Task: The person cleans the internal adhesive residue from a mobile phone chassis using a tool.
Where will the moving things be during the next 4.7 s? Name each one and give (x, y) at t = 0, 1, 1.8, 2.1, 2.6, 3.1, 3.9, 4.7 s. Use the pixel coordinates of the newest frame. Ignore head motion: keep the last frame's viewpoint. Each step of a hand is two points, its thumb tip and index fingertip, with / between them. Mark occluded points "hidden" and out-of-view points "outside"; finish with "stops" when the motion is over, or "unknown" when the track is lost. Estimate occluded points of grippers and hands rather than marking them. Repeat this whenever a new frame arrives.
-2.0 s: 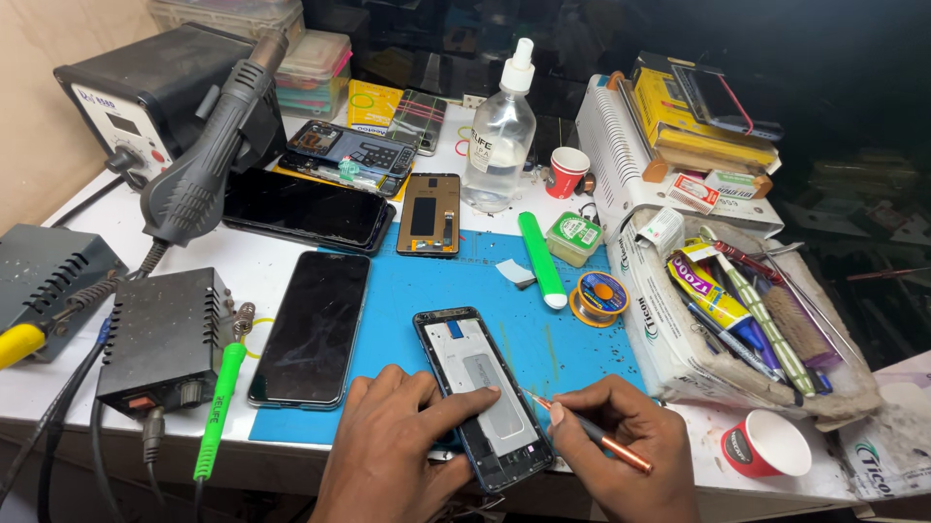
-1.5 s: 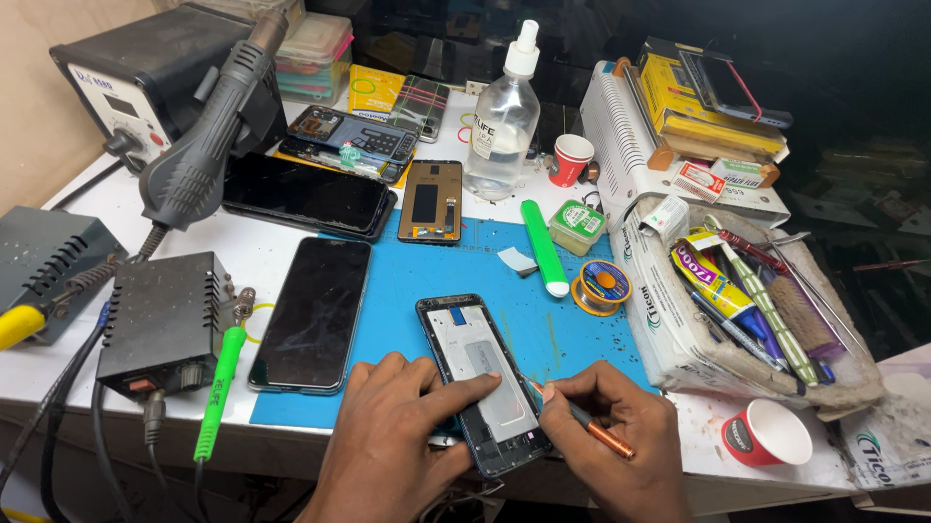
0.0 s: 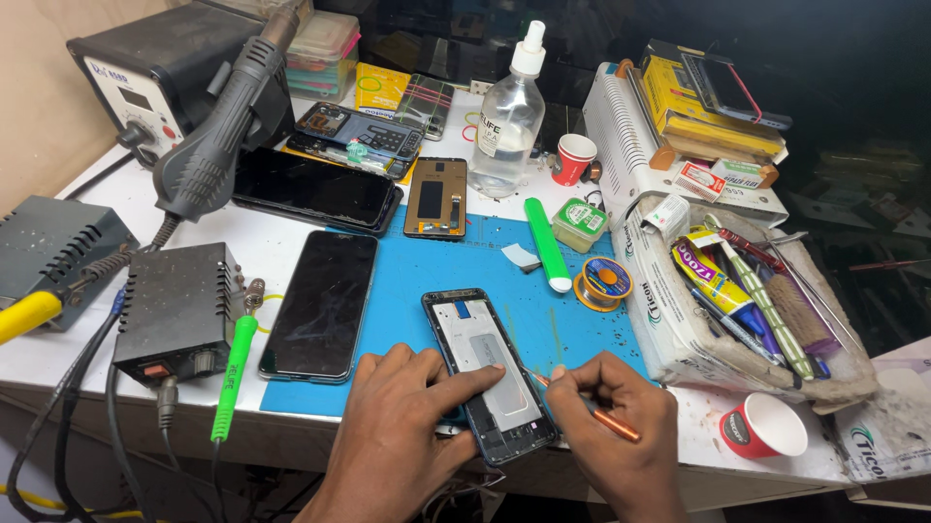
copper-handled precision knife: (588, 407) (578, 422) (558, 408) (567, 414) (568, 426) (560, 405) (568, 414) (569, 428)
right hand: (557, 377)/(562, 397) (551, 385)/(565, 406) (542, 378)/(558, 402) (545, 384)/(562, 404) (543, 393)/(560, 412) (532, 378)/(552, 398) (539, 386)/(557, 405) (541, 396)/(557, 412)

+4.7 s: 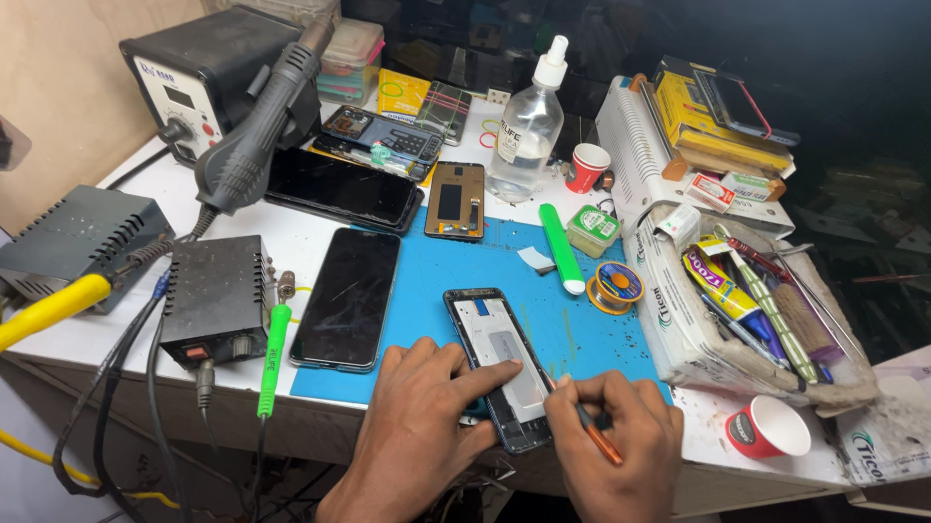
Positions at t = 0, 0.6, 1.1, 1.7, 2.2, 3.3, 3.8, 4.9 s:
copper-handled precision knife: (585, 420) (607, 380) (627, 374) (623, 369) (623, 447) (606, 464) (606, 473) (612, 459)
right hand: (558, 389)/(573, 404) (568, 357)/(567, 338) (599, 333)/(606, 354) (595, 342)/(603, 361) (587, 424)/(584, 409) (569, 429)/(581, 419) (574, 441)/(585, 425) (566, 430)/(571, 407)

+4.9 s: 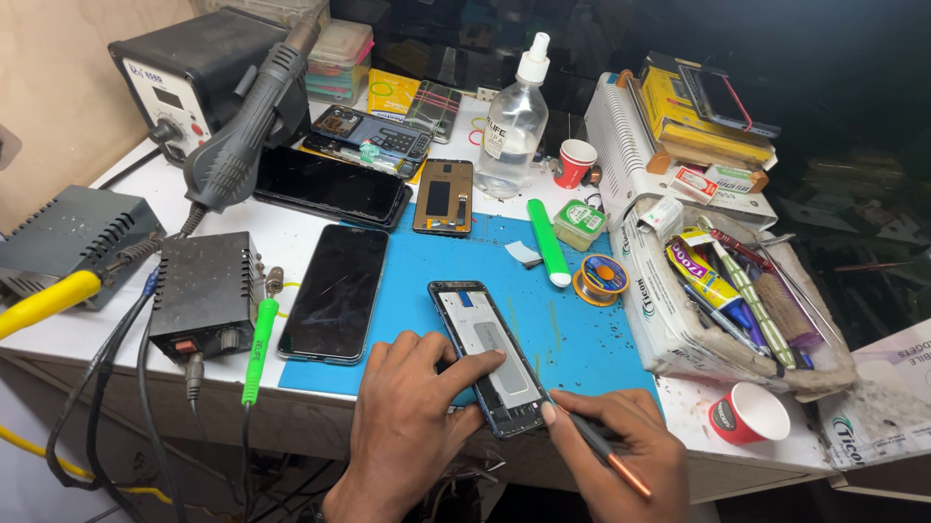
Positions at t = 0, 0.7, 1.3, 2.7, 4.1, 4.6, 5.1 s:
black and silver phone chassis: (490, 357) (492, 357) (509, 385) (494, 365) stops
copper-handled precision knife: (599, 447) (710, 423) (624, 398) (591, 422) (563, 398) (565, 398) (570, 412)
left hand: (486, 414)/(495, 356) (484, 416)/(497, 356) (505, 443)/(525, 393) (498, 424)/(503, 365) (491, 421)/(501, 367) stops
right hand: (553, 420)/(559, 397) (664, 406)/(653, 398) (576, 402)/(564, 418) (563, 403)/(560, 393) (533, 373)/(554, 377) (537, 378)/(553, 376) (545, 399)/(553, 380)

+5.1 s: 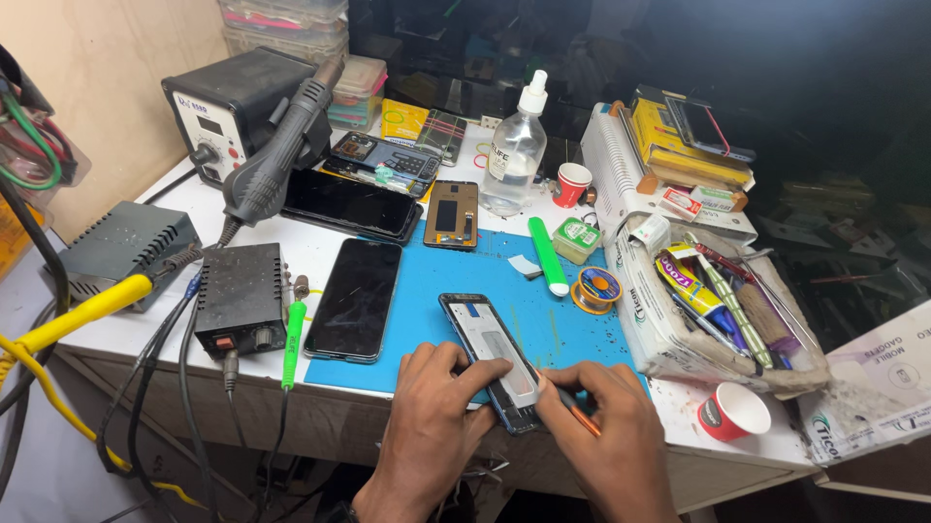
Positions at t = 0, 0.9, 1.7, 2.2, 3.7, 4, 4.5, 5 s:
copper-handled precision knife: (567, 404) (569, 397) (557, 381) (564, 391) (576, 420) (566, 410) stops
right hand: (544, 391)/(552, 376) (539, 382)/(550, 362) (533, 367)/(546, 356) (535, 377)/(549, 359) (550, 394)/(553, 381) (540, 395)/(547, 377) (540, 394)/(549, 379) (534, 388)/(545, 372)

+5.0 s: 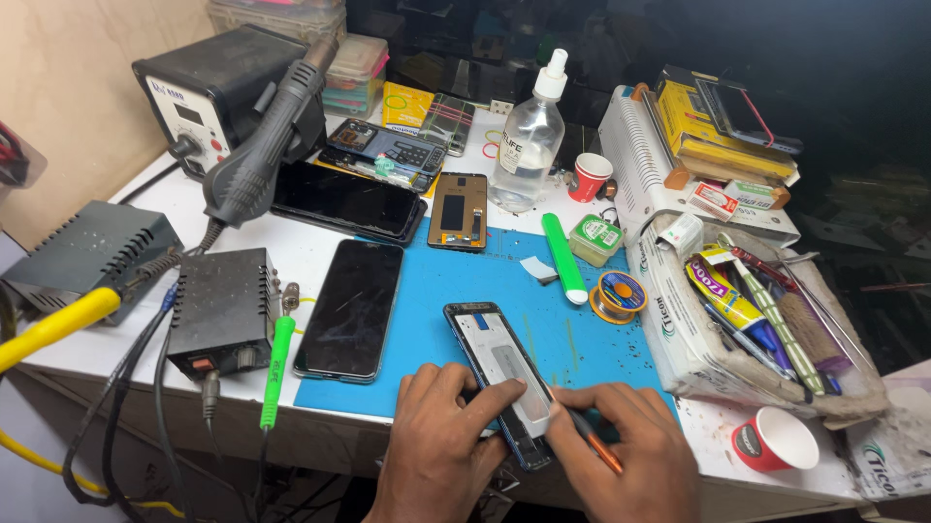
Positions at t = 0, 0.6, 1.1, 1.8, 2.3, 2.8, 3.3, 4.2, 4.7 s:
copper-handled precision knife: (586, 433) (586, 427) (582, 422) (587, 429) (568, 405) (574, 413) (563, 395) (603, 412) (572, 368)
right hand: (550, 412)/(562, 393) (550, 410)/(563, 384) (557, 406)/(565, 386) (559, 414)/(562, 387) (540, 390)/(555, 372) (544, 395)/(559, 379) (536, 385)/(547, 360) (572, 398)/(567, 385) (535, 346)/(544, 349)

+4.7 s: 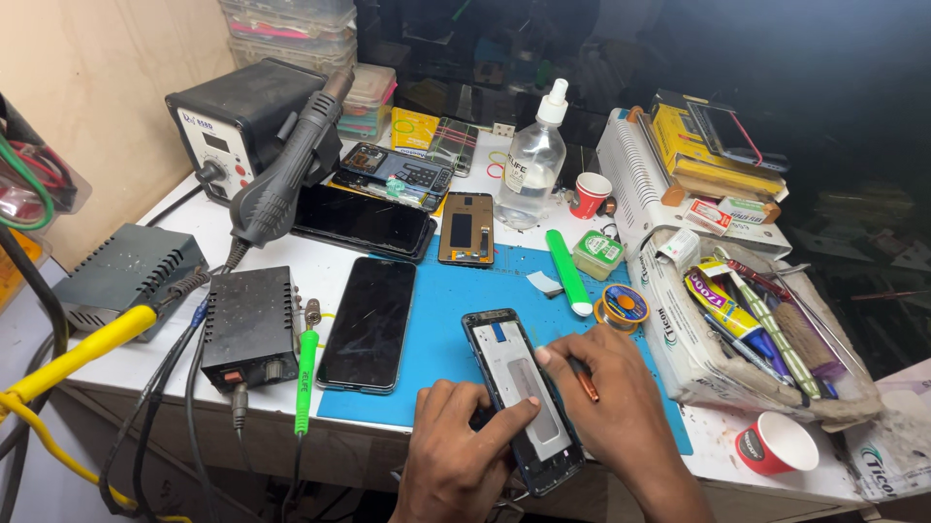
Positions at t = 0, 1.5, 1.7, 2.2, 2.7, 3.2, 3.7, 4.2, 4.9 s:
copper-handled precision knife: (579, 375) (614, 376) (662, 383) (622, 421) (643, 429) (608, 420) (609, 416) (590, 411) (594, 425)
right hand: (544, 354)/(552, 357) (586, 354)/(590, 350) (629, 349)/(633, 374) (587, 399)/(587, 394) (609, 392)/(586, 369) (577, 404)/(570, 398) (580, 404)/(575, 402) (564, 392)/(570, 392) (567, 399)/(577, 402)

